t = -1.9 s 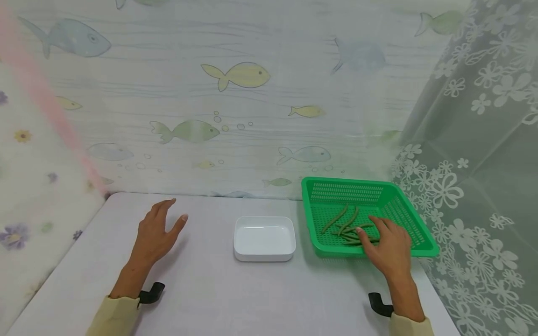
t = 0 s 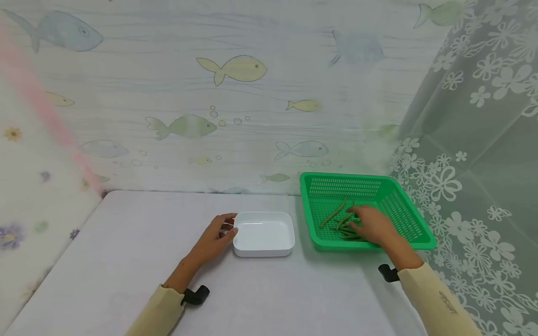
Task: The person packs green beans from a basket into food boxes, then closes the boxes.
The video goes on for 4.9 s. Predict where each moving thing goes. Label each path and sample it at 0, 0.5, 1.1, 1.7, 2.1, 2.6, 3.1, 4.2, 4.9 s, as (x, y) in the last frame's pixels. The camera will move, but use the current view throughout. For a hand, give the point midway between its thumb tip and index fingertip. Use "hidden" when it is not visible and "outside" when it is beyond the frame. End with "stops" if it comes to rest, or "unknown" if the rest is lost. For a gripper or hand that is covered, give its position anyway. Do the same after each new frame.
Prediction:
green bean: (346, 218) (346, 219) (345, 224) (346, 220) (344, 214) (337, 207) (325, 199) (280, 205) (265, 212)
right hand: (344, 218) (341, 221) (343, 222) (338, 221) (336, 215) (332, 208) (319, 201) (279, 207) (265, 215)

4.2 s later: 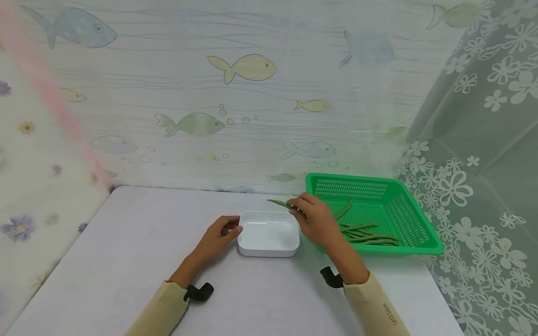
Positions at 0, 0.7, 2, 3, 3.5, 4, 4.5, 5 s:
green bean: (288, 206) (272, 213) (264, 226) (263, 238) stops
right hand: (286, 208) (271, 216) (262, 230) (262, 228) (265, 225) (272, 219) (294, 209) (313, 206)

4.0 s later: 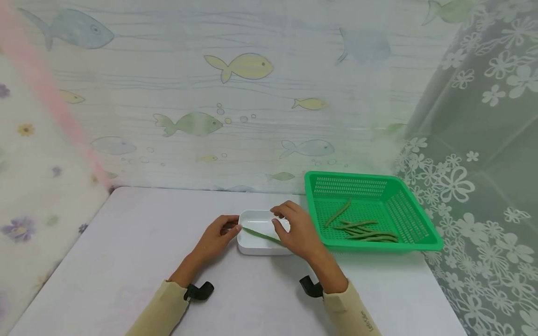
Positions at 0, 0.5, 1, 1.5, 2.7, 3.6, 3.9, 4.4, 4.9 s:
right hand: (270, 217) (292, 207) (310, 204) (326, 203) (348, 206) (355, 219) (356, 221) stops

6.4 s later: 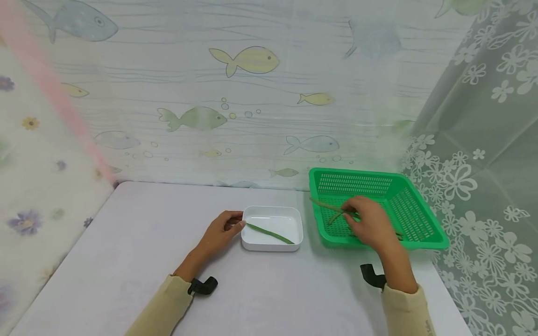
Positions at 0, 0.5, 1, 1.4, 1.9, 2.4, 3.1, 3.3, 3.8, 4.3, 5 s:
green bean: (335, 209) (314, 210) (294, 211) (280, 213) (272, 215) (270, 219) (271, 225) stops
right hand: (340, 213) (322, 215) (303, 216) (290, 217) (279, 220) (274, 223) (273, 228) (273, 229) (274, 229) (273, 225) (295, 211)

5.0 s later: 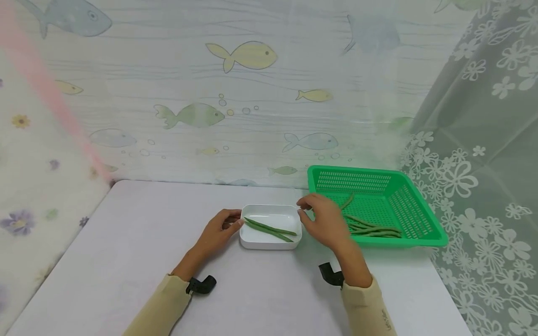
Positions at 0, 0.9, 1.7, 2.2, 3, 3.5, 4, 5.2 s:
green bean: (375, 229) (375, 229) (375, 229) (375, 229) (373, 228) (371, 217) (357, 203) (298, 195)
right hand: (295, 209) (333, 204) (364, 213) (372, 221) (373, 225) (369, 217) (354, 205) (303, 199)

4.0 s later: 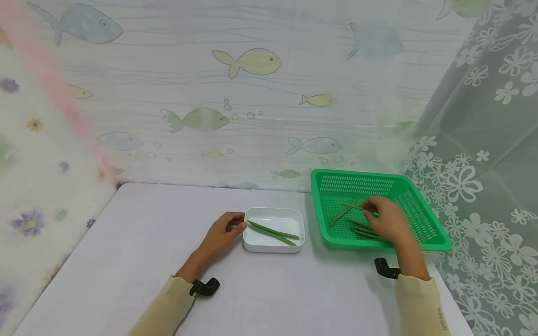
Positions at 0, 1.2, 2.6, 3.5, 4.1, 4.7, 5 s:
green bean: (362, 208) (303, 201) (269, 221) (271, 227) stops
right hand: (359, 210) (308, 205) (271, 224) (273, 227) (275, 220) (313, 202) (333, 204)

